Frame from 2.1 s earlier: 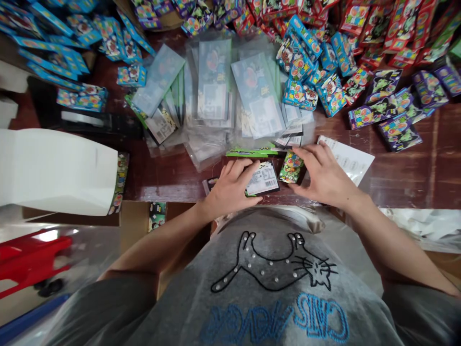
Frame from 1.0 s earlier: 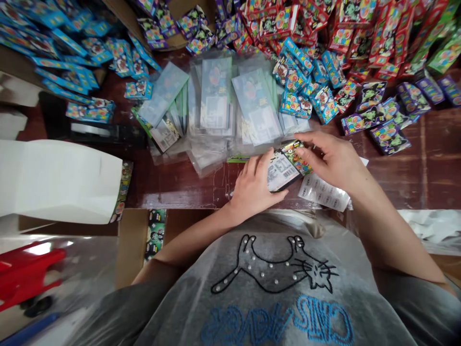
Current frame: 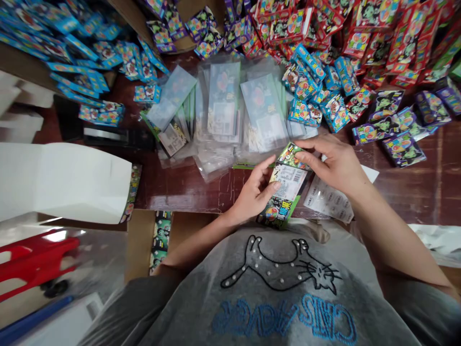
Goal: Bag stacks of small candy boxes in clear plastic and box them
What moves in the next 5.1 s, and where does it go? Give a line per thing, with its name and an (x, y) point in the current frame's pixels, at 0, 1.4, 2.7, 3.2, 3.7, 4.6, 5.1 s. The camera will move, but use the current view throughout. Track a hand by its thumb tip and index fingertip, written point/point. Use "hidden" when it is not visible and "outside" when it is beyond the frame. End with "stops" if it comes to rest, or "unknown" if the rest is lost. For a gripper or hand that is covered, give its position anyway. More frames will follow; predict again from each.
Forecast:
clear bag with green and black printed card: (283, 193) (277, 206) (302, 206) (298, 200) (294, 200) (289, 210) (287, 202)
white sticker sheet: (337, 195) (337, 195) (340, 189) (340, 177) (328, 173) stops
left hand: (280, 186)/(274, 157) (274, 177)/(272, 178) (329, 183)/(330, 187) (315, 176)/(321, 177) (314, 174)/(316, 174) (303, 184)/(307, 178) (293, 186)/(289, 175)
right hand: (297, 155)/(290, 149) (293, 191)/(291, 185) (332, 157)/(328, 156) (351, 156)/(348, 153) (338, 146)/(342, 121) (315, 185)/(346, 136) (289, 192)/(340, 157)

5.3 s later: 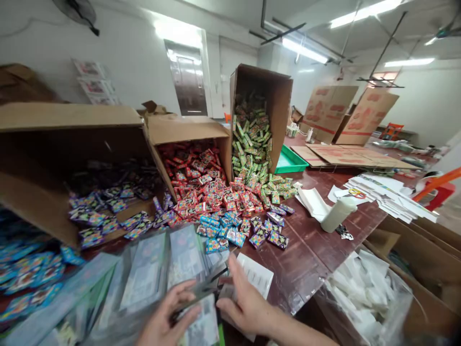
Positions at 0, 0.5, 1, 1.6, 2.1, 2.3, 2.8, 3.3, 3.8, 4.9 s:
clear bag with green and black printed card: (200, 320) (225, 332) outside outside outside outside outside outside outside outside
clear bag with green and black printed card: (58, 334) (58, 334) (58, 334) (58, 334) (58, 334) (58, 334) (58, 334) (58, 334) (58, 334) outside
left hand: (196, 303)/(189, 286) (215, 327)/(201, 328) outside/(193, 314) (187, 330)/(187, 329) (189, 328)/(187, 316) (193, 332)/(193, 334) (195, 335)/(196, 330) (207, 331)/(206, 328) (203, 328)/(204, 323) outside
right hand: (225, 304)/(237, 259) (230, 294)/(253, 244) (221, 322)/(233, 264) (217, 306)/(230, 253) (216, 319)/(230, 260) (213, 326)/(228, 262) (214, 319)/(228, 255) (213, 315)/(198, 300) (210, 315)/(203, 280) outside

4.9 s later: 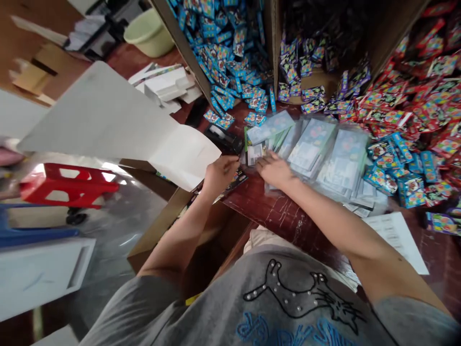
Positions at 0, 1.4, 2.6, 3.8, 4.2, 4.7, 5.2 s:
clear bag with green and black printed card: (232, 181) (226, 171) stops
clear bag with green and black printed card: (258, 154) (325, 214) (290, 207) stops
small blue candy box: hidden hidden hidden hidden (391, 148) (374, 132) (348, 145)
left hand: (239, 163)/(236, 159) (332, 209)/(324, 204) (371, 108)/(353, 89) (337, 179)/(363, 138) (331, 164)/(344, 115) unknown
right hand: (261, 166)/(257, 160) (332, 210)/(329, 208) (361, 105)/(389, 97) (341, 176)/(343, 152) (389, 154)/(402, 134) (379, 137)/(380, 116) (349, 148)/(349, 140)

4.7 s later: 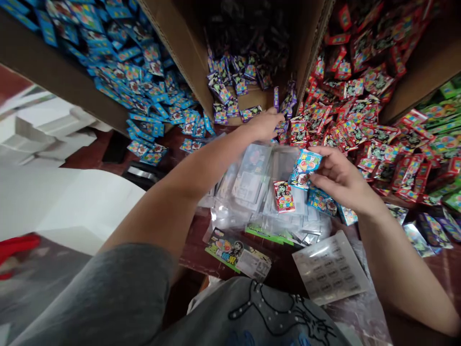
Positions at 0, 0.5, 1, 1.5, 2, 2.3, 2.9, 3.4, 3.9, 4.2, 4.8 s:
clear bag with green and black printed card: (239, 257) (239, 257) (239, 257) (239, 257) (239, 257) (239, 257) (239, 257) (246, 257) (233, 261) (212, 258) (207, 270)
small blue candy box: (305, 169) (281, 187) (262, 207) (260, 200) (253, 197) (258, 204) (250, 197) (245, 192) (245, 192) (241, 190) (252, 251)
small purple candy box: hidden (251, 158) (248, 190) (306, 178) (269, 193) (268, 187) (264, 189) (261, 191) (261, 191) (257, 188) (268, 252)
small green candy box: hidden hidden hidden hidden hidden hidden (406, 201) (294, 204) (294, 200) stops
right hand: (308, 176)/(307, 151) (281, 194)/(283, 179) (249, 226)/(262, 174) (292, 195)/(310, 170) (275, 226)/(277, 170) (290, 216)/(299, 171) (396, 194)/(402, 176) (292, 229)/(291, 183) (282, 221)/(289, 170) (234, 209)/(240, 173) (244, 276)/(245, 238)

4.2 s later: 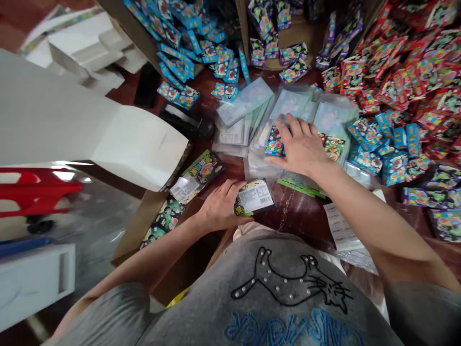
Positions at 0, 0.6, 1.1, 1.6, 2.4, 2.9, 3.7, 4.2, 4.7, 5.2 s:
clear bag with green and black printed card: (243, 200) (239, 208) (246, 210) (247, 210) (248, 213) (250, 206) (255, 206) (256, 211) (260, 209) (263, 210)
small blue candy box: (274, 141) (280, 199) (289, 203) (282, 213) (284, 216) (283, 209) (289, 211) (286, 215) (286, 212) hidden
small purple candy box: (290, 141) (294, 202) (302, 208) (291, 218) (301, 222) (299, 217) (304, 219) (298, 217) stops
left hand: (249, 215)/(245, 183) (252, 226)/(245, 195) (262, 222)/(255, 186) (256, 224)/(257, 191) (253, 226)/(260, 196) (259, 227)/(264, 192) (266, 226)/(266, 191) (262, 227)/(271, 197) (266, 224)/(272, 193) (268, 227)/(277, 196)
right hand: (268, 156)/(277, 120) (274, 216)/(278, 184) (283, 220)/(289, 189) (275, 228)/(283, 200) (287, 231)/(280, 203) (287, 223)/(281, 199) (288, 226)/(289, 198) (285, 227)/(279, 200) (299, 225)/(294, 203) (298, 226)/(289, 206)

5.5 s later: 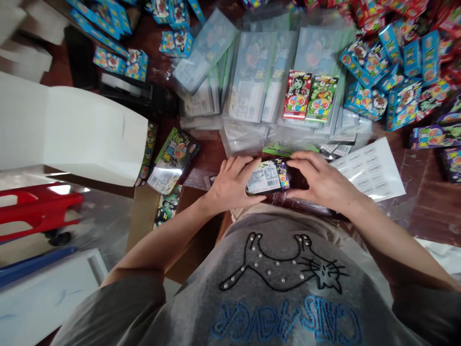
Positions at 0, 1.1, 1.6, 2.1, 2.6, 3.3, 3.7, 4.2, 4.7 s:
clear bag with green and black printed card: (254, 179) (232, 182) (237, 180) (240, 184) (254, 189) (271, 180) (281, 177) (304, 191) (305, 195)
small red candy box: (297, 95) (267, 174) (267, 173) (268, 181) (286, 188) hidden hidden hidden hidden
small green candy box: (321, 99) (289, 190) (284, 183) (288, 183) (298, 172) (314, 175) (319, 164) hidden hidden
left hand: (261, 195)/(262, 161) (244, 196)/(241, 161) (248, 194)/(245, 161) (250, 199)/(251, 165) (265, 205)/(268, 168) (284, 194)/(284, 157) (298, 195)/(289, 150) (304, 176)/(302, 147) (298, 165)/(291, 154)
right hand: (283, 194)/(279, 164) (268, 188)/(258, 166) (278, 199)/(271, 158) (290, 198)/(280, 166) (298, 190)/(285, 159) (317, 194)/(304, 165) (315, 197)/(308, 150) (330, 173)/(331, 150) (334, 180)/(334, 164)

